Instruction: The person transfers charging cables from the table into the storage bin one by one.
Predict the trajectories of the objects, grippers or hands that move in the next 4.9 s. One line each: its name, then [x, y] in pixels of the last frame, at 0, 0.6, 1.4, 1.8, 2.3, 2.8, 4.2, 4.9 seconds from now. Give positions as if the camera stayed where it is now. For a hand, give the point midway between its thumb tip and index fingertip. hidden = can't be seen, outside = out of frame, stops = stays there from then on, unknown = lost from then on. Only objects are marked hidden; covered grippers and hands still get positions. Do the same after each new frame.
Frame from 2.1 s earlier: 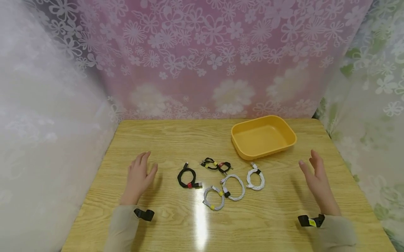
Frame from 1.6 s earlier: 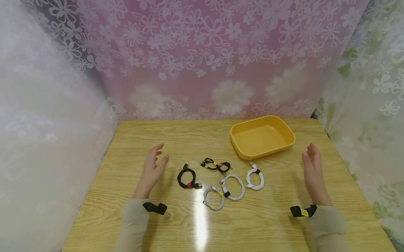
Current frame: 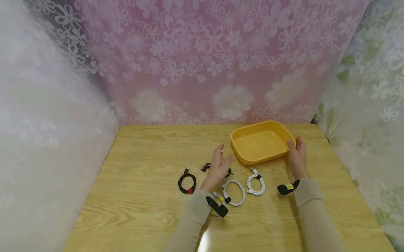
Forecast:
yellow plastic storage bin: [263, 143] [264, 143] [260, 142] [253, 142] [244, 142] [233, 141] [214, 143] [215, 142]
left hand: [231, 150] [245, 154] [242, 154] [234, 151] [223, 148] unknown
right hand: [299, 138] [295, 138] [290, 142] [283, 144] [273, 146] [263, 144] [248, 145] [252, 145]

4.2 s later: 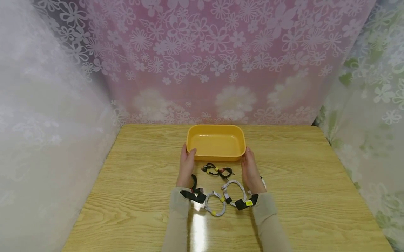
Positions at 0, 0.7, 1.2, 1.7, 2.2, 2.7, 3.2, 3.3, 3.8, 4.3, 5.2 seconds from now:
left hand: [194, 146] [194, 147] [188, 137] [193, 134] [194, 139] [194, 139] [193, 142] stops
right hand: [250, 146] [254, 146] [263, 146] [269, 152] [269, 170] [266, 177] [266, 180] [266, 181] [267, 182] [267, 181] [264, 176]

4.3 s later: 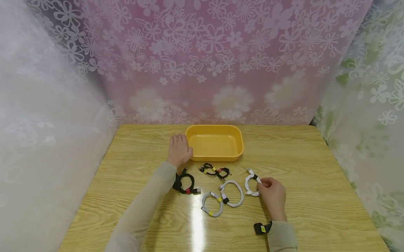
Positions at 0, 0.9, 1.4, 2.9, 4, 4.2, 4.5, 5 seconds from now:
small coiled white cable with black strap: [252, 184] [250, 179] [247, 175] [229, 155] [216, 144] [213, 143] [208, 142] [201, 142]
right hand: [264, 182] [261, 176] [258, 171] [239, 152] [224, 142] [222, 142] [217, 141] [210, 139]

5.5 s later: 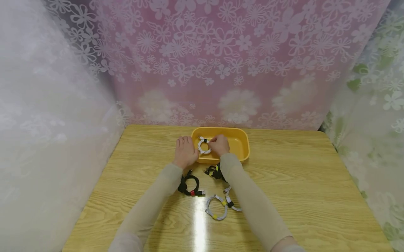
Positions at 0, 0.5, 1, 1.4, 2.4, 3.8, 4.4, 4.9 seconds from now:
right hand: [213, 143] [212, 144] [211, 145] [210, 145] [211, 139] [235, 156] [246, 171] [251, 184]

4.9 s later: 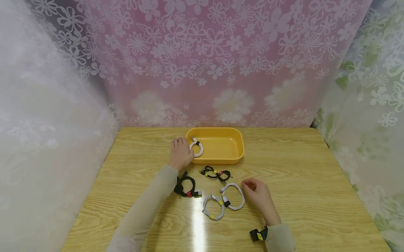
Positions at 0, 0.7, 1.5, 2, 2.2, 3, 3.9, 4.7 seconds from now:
large coiled white cable with black strap: [233, 197] [233, 196] [233, 195] [233, 195] [233, 195] [231, 189] [224, 166] [219, 153]
right hand: [246, 183] [243, 189] [244, 188] [244, 188] [245, 187] [243, 181] [236, 160] [230, 147]

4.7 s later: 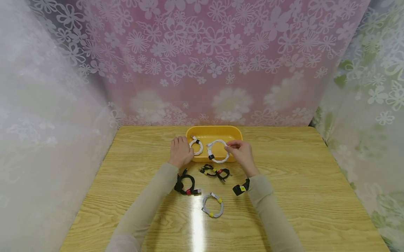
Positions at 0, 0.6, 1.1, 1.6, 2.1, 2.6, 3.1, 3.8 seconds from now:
large coiled white cable with black strap: [218, 151] [215, 145] [214, 147] [214, 150] [213, 151] stops
right hand: [230, 145] [226, 140] [224, 143] [224, 145] [224, 148] [224, 153] [223, 153] [223, 146]

